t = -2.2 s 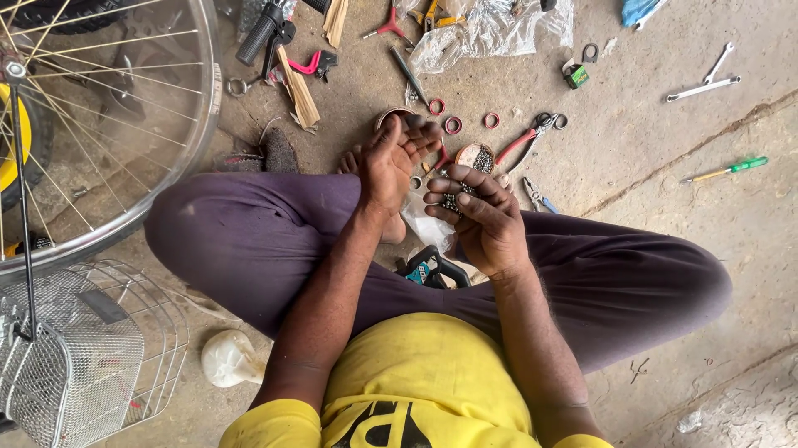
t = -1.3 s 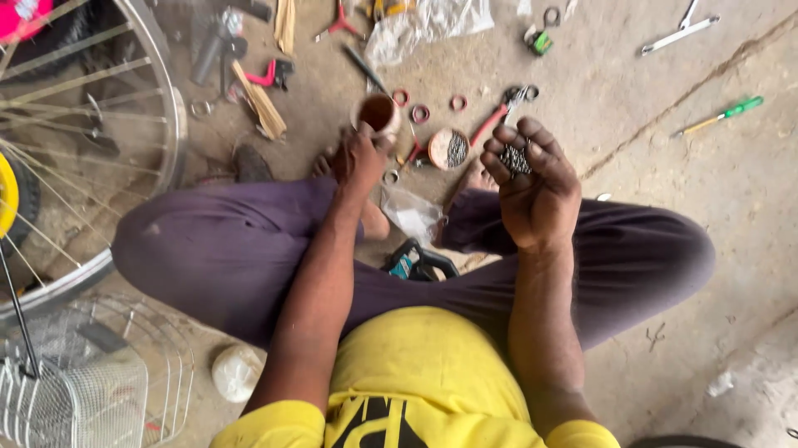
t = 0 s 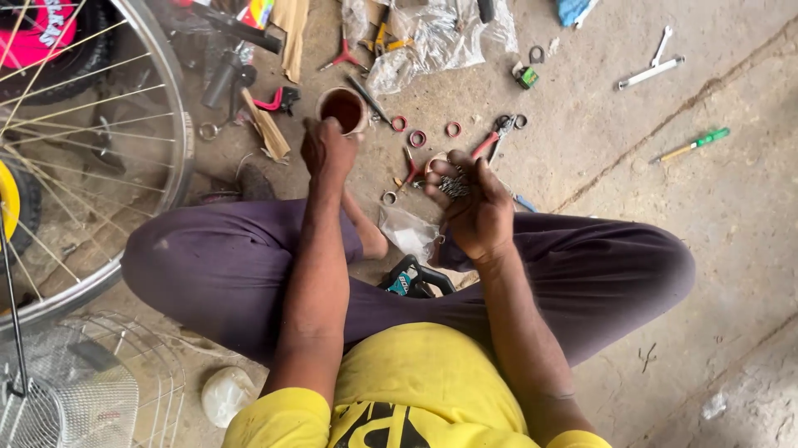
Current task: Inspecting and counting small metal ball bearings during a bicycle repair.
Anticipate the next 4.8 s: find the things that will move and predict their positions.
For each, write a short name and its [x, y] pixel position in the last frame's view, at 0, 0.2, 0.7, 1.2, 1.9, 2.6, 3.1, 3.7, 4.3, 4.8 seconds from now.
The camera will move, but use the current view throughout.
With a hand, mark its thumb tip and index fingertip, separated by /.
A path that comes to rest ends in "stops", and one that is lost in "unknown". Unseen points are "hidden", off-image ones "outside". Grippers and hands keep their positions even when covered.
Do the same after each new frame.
small round cup of dark red grease: [342, 112] [332, 131] [328, 137] stops
handful of small metal ball bearings: [454, 185] [435, 186] [421, 196] [415, 206] [414, 201] [409, 202] [412, 203] [418, 207] [412, 208] [441, 188]
left hand: [359, 136]/[344, 133] [336, 141]/[325, 136] [369, 140]/[363, 131] [361, 135]/[372, 134] [361, 136]/[388, 135] [368, 139]/[392, 136] [370, 140]/[398, 138] [382, 143]/[418, 146] [359, 131]/[398, 128] [387, 149]/[396, 128]
right hand: [485, 164]/[454, 157] [459, 169]/[430, 156] [438, 170]/[418, 169] [422, 196]/[409, 181] [429, 192]/[405, 174] [418, 191]/[404, 177] [420, 191]/[408, 178] [434, 171]/[405, 176] [421, 192]/[402, 181] [450, 169]/[435, 159]

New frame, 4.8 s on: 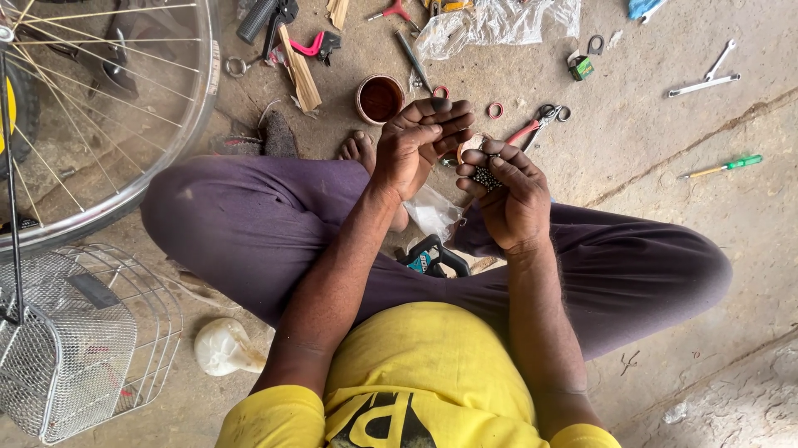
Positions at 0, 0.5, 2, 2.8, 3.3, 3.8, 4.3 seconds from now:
handful of small metal ball bearings: [486, 177] [490, 177] [460, 185] [451, 190] [449, 193] [473, 177] [453, 189]
left hand: [437, 125]/[450, 104] [405, 104]/[422, 95] [427, 124]/[443, 106] [429, 112]/[469, 132] [424, 107]/[468, 126] [354, 78]/[369, 77] [391, 86]/[394, 88]
right hand: [500, 158]/[487, 145] [504, 157]/[491, 145] [467, 173]/[456, 157] [461, 161]/[440, 163] [490, 143]/[438, 172] [517, 139]/[468, 148] [468, 183]/[445, 158]

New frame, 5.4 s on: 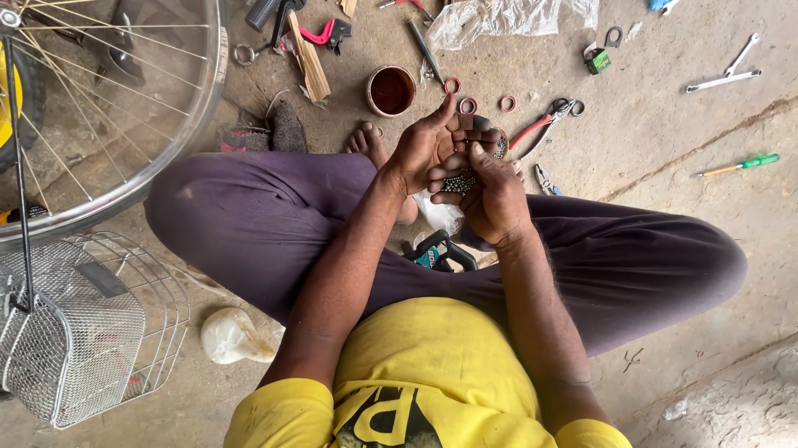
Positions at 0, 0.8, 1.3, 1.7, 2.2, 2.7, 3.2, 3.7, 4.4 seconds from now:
handful of small metal ball bearings: [459, 183] [481, 165] [494, 155] [490, 163] [475, 172] [470, 174] [453, 180] [456, 179] [452, 185]
left hand: [442, 94]/[488, 125] [478, 120]/[509, 148] [400, 64]/[403, 83] [412, 75]/[408, 88] [416, 91]/[425, 95] [412, 96]/[421, 96] [425, 90]/[454, 118] [417, 87]/[444, 106] [412, 85]/[443, 110]
right hand: [485, 142]/[454, 160] [508, 138]/[493, 147] [519, 133]/[500, 125] [528, 135]/[487, 133] [493, 163]/[475, 139] [486, 155]/[470, 144] [474, 167]/[443, 151] [472, 164]/[448, 151] [482, 150]/[440, 157]

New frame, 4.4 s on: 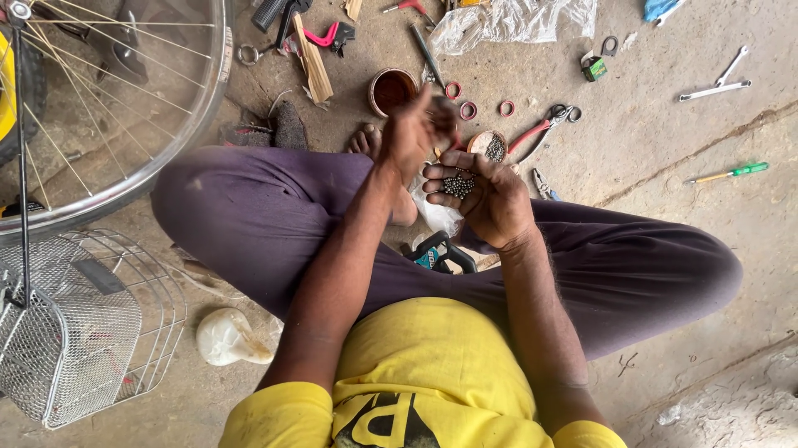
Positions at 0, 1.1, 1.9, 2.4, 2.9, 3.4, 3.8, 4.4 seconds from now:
handful of small metal ball bearings: [458, 187] [478, 190] [589, 198] [514, 196] [484, 194] [473, 191] stops
left hand: [419, 85]/[449, 111] [465, 106]/[493, 142] [498, 128]/[496, 136] [484, 103]/[490, 106] [445, 108]/[488, 130] [448, 107]/[497, 137] [440, 101]/[491, 126] [441, 103]/[494, 132]
right hand: [488, 152]/[447, 159] [525, 152]/[476, 152] [626, 183]/[602, 168] [553, 175]/[520, 161] [519, 168]/[480, 154] [488, 184]/[475, 157] [538, 160]/[467, 160] [495, 172]/[470, 161]

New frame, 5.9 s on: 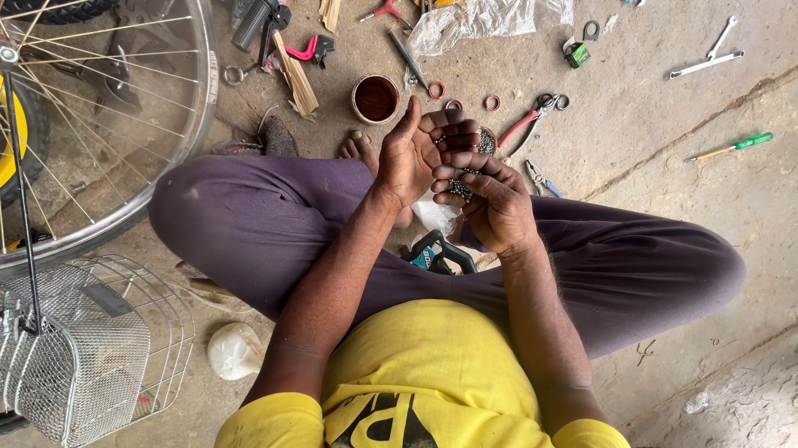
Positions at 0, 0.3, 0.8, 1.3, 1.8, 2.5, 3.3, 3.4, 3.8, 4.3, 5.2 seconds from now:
handful of small metal ball bearings: [460, 187] [459, 188] [468, 186] [505, 167] [507, 165] [499, 157] [476, 158] [471, 158] [460, 158] [541, 162] [537, 179]
left hand: [405, 101]/[460, 116] [405, 101]/[460, 115] [413, 104]/[468, 124] [445, 135]/[470, 124] [448, 139]/[463, 124] [417, 143]/[432, 122] [449, 154]/[471, 140] [444, 150]/[464, 136] [406, 126]/[423, 112] [386, 94]/[433, 107] [473, 115]/[478, 126]
right hand: [472, 173]/[456, 157] [472, 172]/[454, 159] [508, 142]/[461, 164] [554, 135]/[508, 141] [542, 140]/[509, 141] [532, 130]/[498, 134] [486, 124]/[461, 140] [486, 119]/[459, 136] [498, 122]/[451, 131] [598, 139]/[550, 132] [576, 164]/[549, 150]

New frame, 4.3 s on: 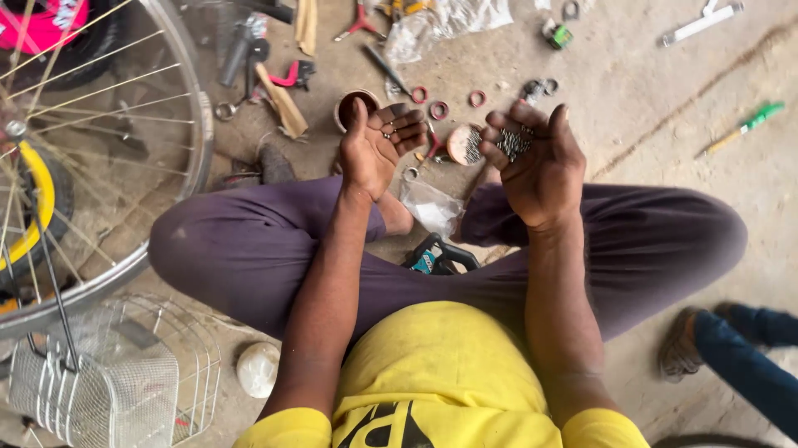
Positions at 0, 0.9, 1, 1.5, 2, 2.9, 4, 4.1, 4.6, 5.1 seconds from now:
handful of small metal ball bearings: [512, 143] [513, 160] [481, 170] [430, 189] [432, 185] [430, 186] [430, 190] [425, 192] [463, 161] [436, 176]
left hand: [354, 101]/[403, 106] [452, 106]/[461, 115] [431, 89]/[448, 99] [352, 111]/[405, 112] [357, 111]/[415, 111] [376, 112]/[441, 120] [380, 111]/[445, 121] [383, 109]/[448, 123] [324, 97]/[338, 92] [340, 100]/[375, 96]
right hand: [567, 110]/[516, 111] [550, 139]/[521, 129] [512, 146]/[487, 138] [449, 175]/[416, 156] [479, 139]/[418, 150] [487, 140]/[418, 147] [458, 147]/[418, 166] [465, 139]/[416, 169] [505, 120]/[457, 132] [471, 134]/[431, 145]

